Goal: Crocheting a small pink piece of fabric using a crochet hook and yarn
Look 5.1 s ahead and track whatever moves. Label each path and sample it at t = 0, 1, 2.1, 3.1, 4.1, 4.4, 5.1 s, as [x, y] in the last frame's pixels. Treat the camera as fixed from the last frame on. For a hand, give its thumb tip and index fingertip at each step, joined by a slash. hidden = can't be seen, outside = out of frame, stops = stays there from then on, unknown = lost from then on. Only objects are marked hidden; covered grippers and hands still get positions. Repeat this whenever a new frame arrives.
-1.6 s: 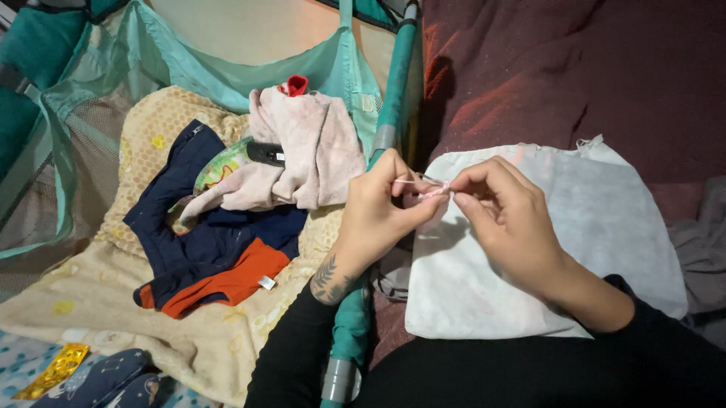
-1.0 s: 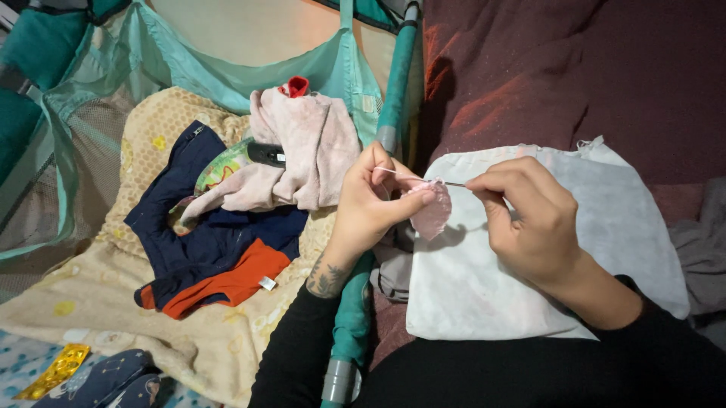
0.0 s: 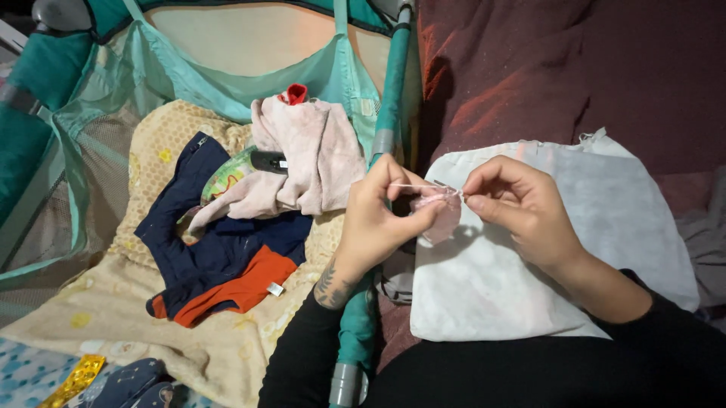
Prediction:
small pink crocheted piece: [439, 216] [415, 231] [432, 203] [430, 203] [423, 231] [424, 224] [418, 220]
left hand: [446, 205]/[400, 201] [425, 206]/[387, 186] [444, 201]/[403, 200] [431, 205]/[393, 203] [428, 211]/[386, 190] [436, 201]/[388, 191] [430, 195]/[386, 190]
right hand: [466, 196]/[463, 186] [486, 201]/[484, 200] [460, 194]/[456, 193] [469, 205]/[466, 205] [499, 184]/[494, 195] [480, 197]/[480, 194] [484, 195]/[477, 199]

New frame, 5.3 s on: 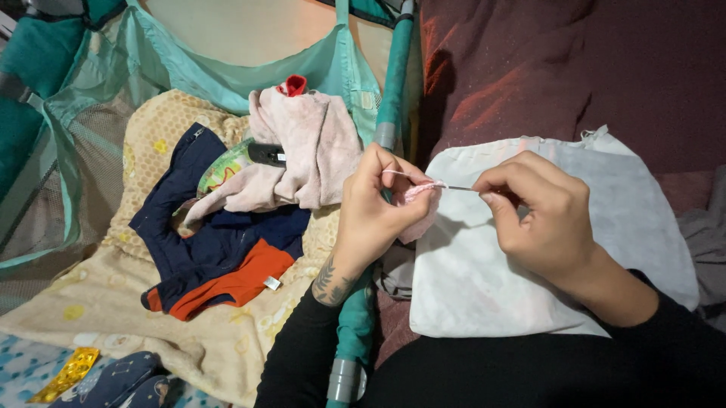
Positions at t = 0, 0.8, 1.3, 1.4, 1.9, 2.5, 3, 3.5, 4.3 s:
small pink crocheted piece: [421, 216] [420, 212] [431, 222] [431, 224] [424, 217] [422, 212] [417, 191] [423, 182] [424, 173]
left hand: [433, 190]/[390, 186] [432, 188]/[390, 190] [438, 195]/[390, 177] [437, 196]/[389, 177] [441, 193]/[388, 179] [434, 186]/[385, 186] [432, 187]/[387, 194] [433, 182]/[402, 193] [426, 175]/[405, 204]
right hand: [493, 188]/[480, 195] [494, 188]/[479, 194] [488, 192]/[485, 195] [490, 192]/[487, 194] [495, 191]/[484, 196] [497, 192]/[485, 198] [497, 191]/[481, 197] [485, 189]/[477, 193] [478, 180]/[466, 186]

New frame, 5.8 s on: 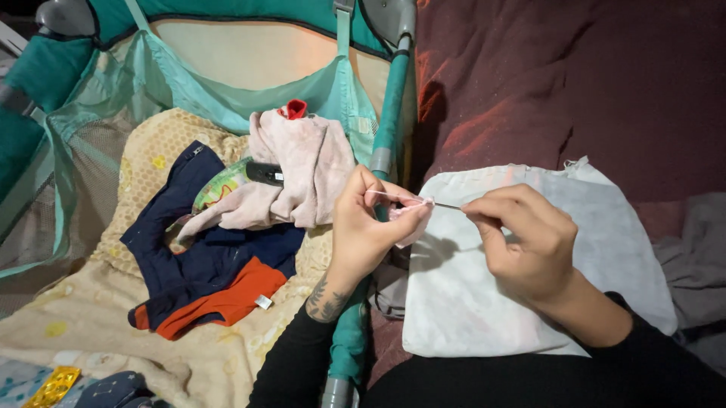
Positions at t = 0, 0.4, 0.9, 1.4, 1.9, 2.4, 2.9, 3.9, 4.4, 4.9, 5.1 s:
small pink crocheted piece: [413, 223] [417, 240] [416, 240] [419, 235] [415, 243] [417, 260] [444, 239] [435, 231] [442, 212] [442, 206] [443, 203]
metal crochet hook: [456, 207] [455, 217] [450, 224] [449, 212] [459, 210] [458, 223] [463, 205] [465, 217] [467, 200] [478, 199] [484, 198]
left hand: [429, 207]/[378, 205] [430, 214]/[384, 207] [437, 221]/[396, 213] [439, 220]/[392, 215] [433, 225]/[389, 206] [431, 231]/[400, 209] [442, 227]/[405, 214] [422, 202]/[389, 202] [385, 174]/[385, 167] [432, 224]/[428, 182] [429, 223]/[423, 178]
right hand: [475, 199]/[466, 214] [466, 221]/[463, 216] [455, 232]/[455, 221] [456, 222]/[453, 214] [467, 205]/[471, 209] [455, 243]/[445, 222] [444, 226]/[456, 222] [447, 249]/[453, 201] [457, 229]/[441, 193] [451, 244]/[447, 171] [460, 242]/[458, 167]

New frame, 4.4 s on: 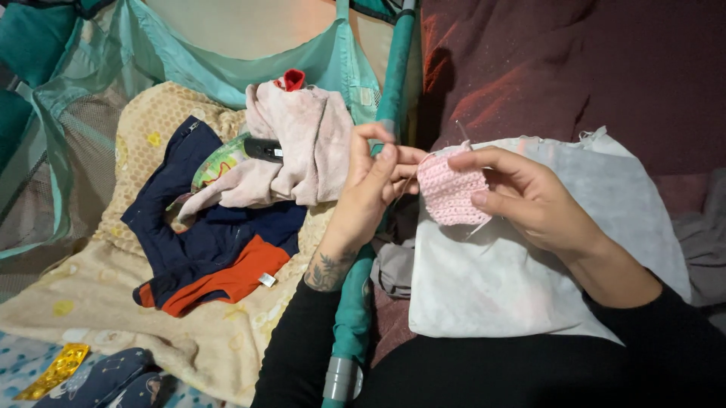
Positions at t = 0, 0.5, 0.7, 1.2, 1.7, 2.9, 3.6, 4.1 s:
small pink crocheted piece: [453, 186] [453, 179] [454, 177] [459, 194] [446, 203] [420, 210] [420, 213] [423, 216]
metal crochet hook: [481, 172] [493, 172] [498, 170] [491, 179] [469, 182] [455, 183] stops
left hand: [390, 145]/[390, 137] [441, 199]/[437, 154] [438, 198]/[432, 148] [424, 174]/[434, 194] [438, 194]/[391, 172] [438, 194]/[391, 178] stops
right hand: [468, 204]/[452, 166] [462, 220]/[459, 141] [471, 218]/[470, 137] [474, 236]/[460, 164] [458, 240]/[447, 186] [467, 184]/[449, 172] [470, 187]/[440, 176] [463, 192]/[448, 177]

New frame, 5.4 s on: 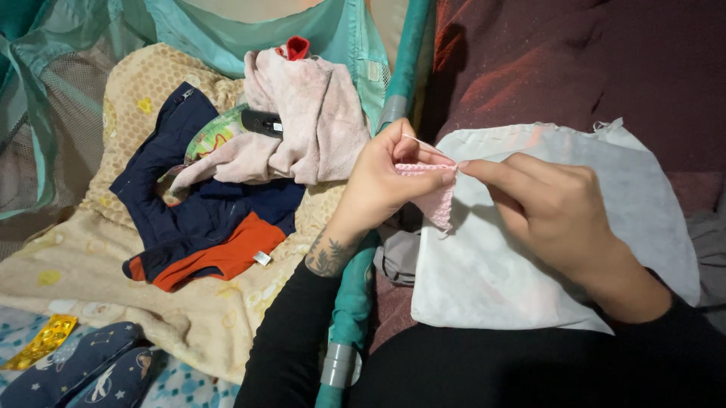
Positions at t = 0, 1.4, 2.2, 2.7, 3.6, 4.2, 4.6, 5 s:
small pink crocheted piece: [432, 194] [432, 178] [439, 199] [432, 203] [433, 192] [433, 187] [438, 182] [447, 191]
metal crochet hook: [464, 168] [476, 179] [488, 169] [493, 174] [471, 175] [481, 168] [473, 181] [482, 165]
left hand: [451, 174]/[401, 159] [451, 181]/[406, 170] [457, 185]/[402, 165] [456, 182]/[400, 161] [454, 179]/[402, 164] [456, 174]/[396, 164] [459, 185]/[410, 173] [468, 189]/[407, 171]
right hand: [489, 181]/[466, 168] [480, 187]/[484, 180] [503, 155]/[499, 164] [500, 182]/[497, 175] [480, 175]/[474, 175] [519, 166]/[501, 171] [478, 185]/[485, 186] [489, 178]/[493, 174]

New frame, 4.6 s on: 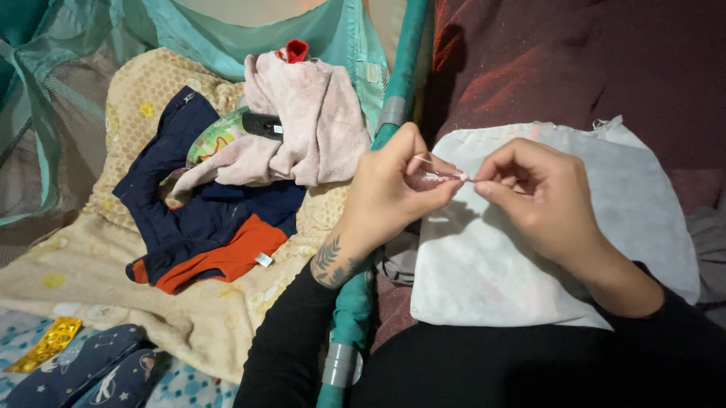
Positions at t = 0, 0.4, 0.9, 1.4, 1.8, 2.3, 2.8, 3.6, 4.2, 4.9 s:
small pink crocheted piece: [436, 181] [444, 190] [432, 197] [428, 197] [431, 195] [431, 190] [433, 194] [435, 189] [439, 204] [437, 209]
metal crochet hook: [471, 180] [480, 164] [491, 165] [504, 167] [487, 177] [481, 178] [473, 173] [471, 180] [490, 173] [500, 180]
left hand: [456, 184]/[408, 173] [466, 188]/[404, 171] [455, 184]/[393, 159] [453, 187]/[395, 158] [455, 181]/[398, 164] [452, 182]/[402, 168] [456, 182]/[398, 164] [457, 187]/[417, 168] [463, 196]/[403, 167] [462, 205]/[405, 169]
right hand: [476, 184]/[483, 184] [486, 177]/[491, 173] [504, 161]/[510, 169] [525, 162]/[527, 173] [501, 176]/[509, 185] [494, 178]/[496, 184] [478, 169]/[485, 177] [473, 184]/[483, 185] [501, 165]/[506, 175] [506, 174]/[516, 183]

